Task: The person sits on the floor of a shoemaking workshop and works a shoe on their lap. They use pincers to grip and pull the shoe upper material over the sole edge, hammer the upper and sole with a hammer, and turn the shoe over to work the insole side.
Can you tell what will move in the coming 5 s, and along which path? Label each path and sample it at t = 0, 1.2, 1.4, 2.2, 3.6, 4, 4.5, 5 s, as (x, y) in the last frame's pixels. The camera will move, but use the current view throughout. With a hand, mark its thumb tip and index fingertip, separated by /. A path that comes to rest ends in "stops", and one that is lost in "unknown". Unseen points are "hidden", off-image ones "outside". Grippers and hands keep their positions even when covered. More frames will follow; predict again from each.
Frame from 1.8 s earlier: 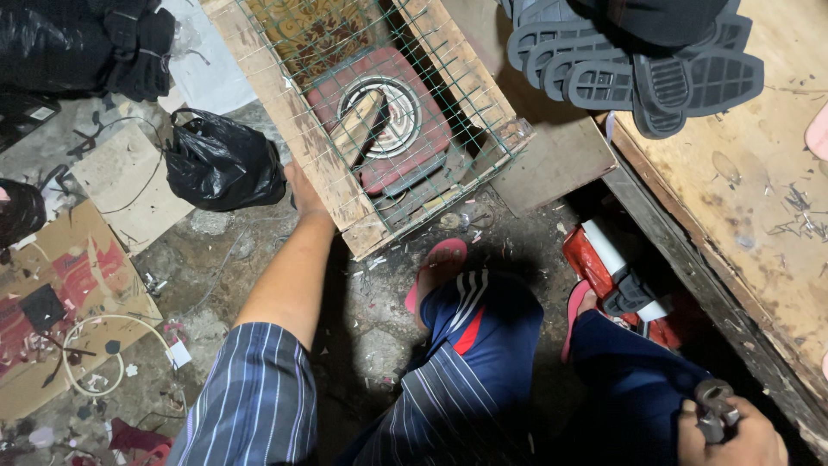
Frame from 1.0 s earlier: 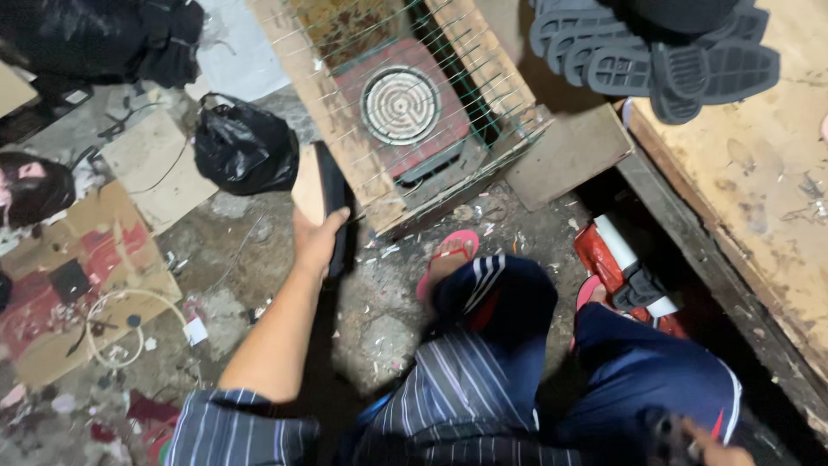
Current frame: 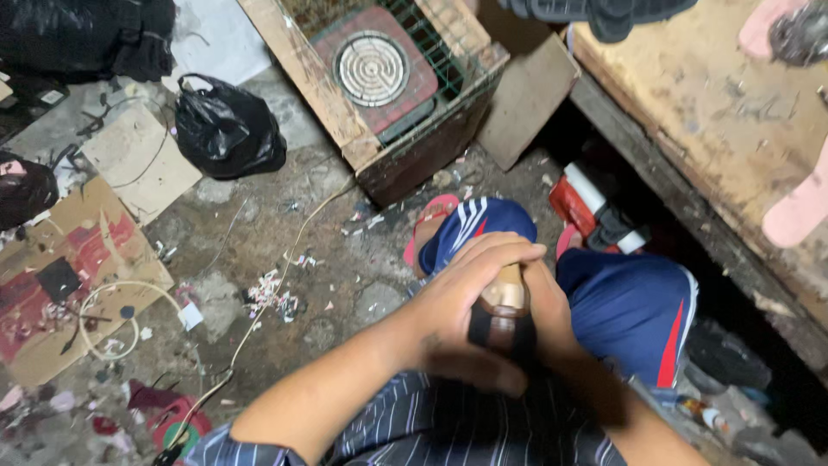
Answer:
black shoe on a last with pink insole: (502, 311) (492, 332) (495, 309) (514, 238) (507, 239) (508, 243) (517, 253) (507, 257)
metal pincers: hidden hidden hidden (619, 370) (521, 293) (516, 312) (539, 297) (531, 295)
left hand: (508, 386)/(524, 257) (526, 335)/(509, 314) (522, 291)/(507, 282) (523, 177)/(522, 200) (506, 262)/(520, 212) (498, 266)/(511, 217) (508, 277)/(523, 224) (506, 277)/(517, 236)
right hand: (499, 287)/(499, 262) (488, 293)/(495, 273) (489, 298)/(500, 271) (608, 407)/(588, 360) (526, 316)/(540, 290) (517, 336)/(503, 323) (538, 321)/(546, 284) (520, 318)/(525, 283)

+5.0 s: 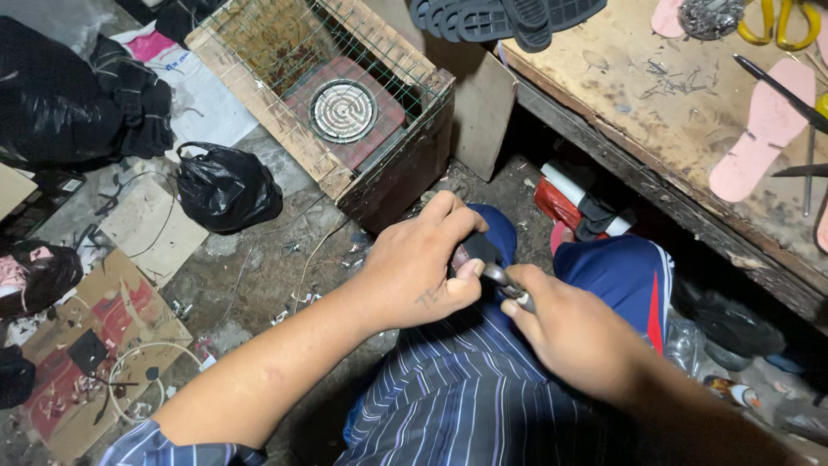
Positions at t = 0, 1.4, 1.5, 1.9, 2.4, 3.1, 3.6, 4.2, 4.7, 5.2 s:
black shoe on a last with pink insole: (472, 252) (452, 247) (453, 248) (450, 246) (490, 250) (545, 265) (539, 270) (553, 259) stops
metal pincers: (510, 287) (479, 301) (470, 286) (461, 283) (475, 277) (513, 316) (584, 378) (615, 401) stops
hammer with wooden handle: (807, 171) (807, 171) (807, 171) (807, 171) (807, 171) (807, 171) (807, 171) outside (584, 275) (600, 239)
left hand: (474, 271)/(479, 232) (445, 262)/(437, 220) (445, 264)/(435, 221) (438, 258)/(426, 220) (446, 256)/(438, 223) (484, 262)/(493, 242) (483, 267)/(484, 249) (498, 296)/(494, 229) (502, 287)/(502, 231) (504, 287)/(502, 232)
right hand: (502, 310)/(502, 277) (460, 309)/(470, 311) (460, 298)/(478, 290) (449, 290)/(463, 280) (483, 301)/(497, 282) (519, 325)/(505, 326) (611, 393)/(599, 353) (805, 262)/outside (584, 338)/(587, 308) (585, 310)/(595, 287)

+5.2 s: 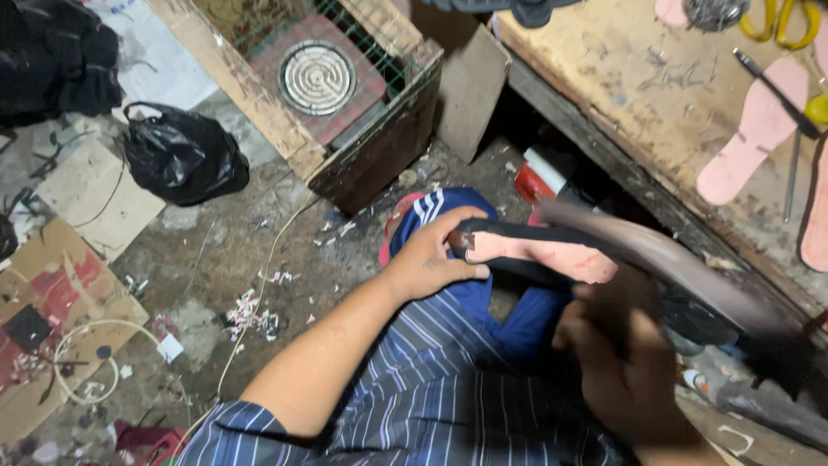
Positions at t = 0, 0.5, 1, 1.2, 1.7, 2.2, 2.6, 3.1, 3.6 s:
black shoe on a last with pink insole: (533, 254) (546, 260) (499, 264) (489, 276) (543, 298) (543, 321) (543, 315) (543, 320) (532, 316)
metal pincers: (589, 401) (589, 401) (589, 401) (589, 401) (678, 385) (662, 317) (661, 308) (658, 304) (650, 303)
hammer with wooden handle: (624, 274) (525, 264) outside outside stops
left hand: (483, 278)/(484, 220) (488, 282)/(493, 222) (471, 270)/(484, 203) (476, 238)/(491, 186) (573, 276)/(588, 231) (588, 302)/(612, 260) (584, 303)/(607, 268) (594, 300)/(612, 278) (592, 294)/(604, 275)
right hand: (565, 307)/(574, 282) (537, 296)/(544, 264) (759, 276)/(796, 269) (707, 309)/(733, 299) (620, 371)/(611, 357) (608, 339)/(624, 310) (600, 336)/(608, 320) (624, 328)/(627, 329) (605, 327)/(611, 331)

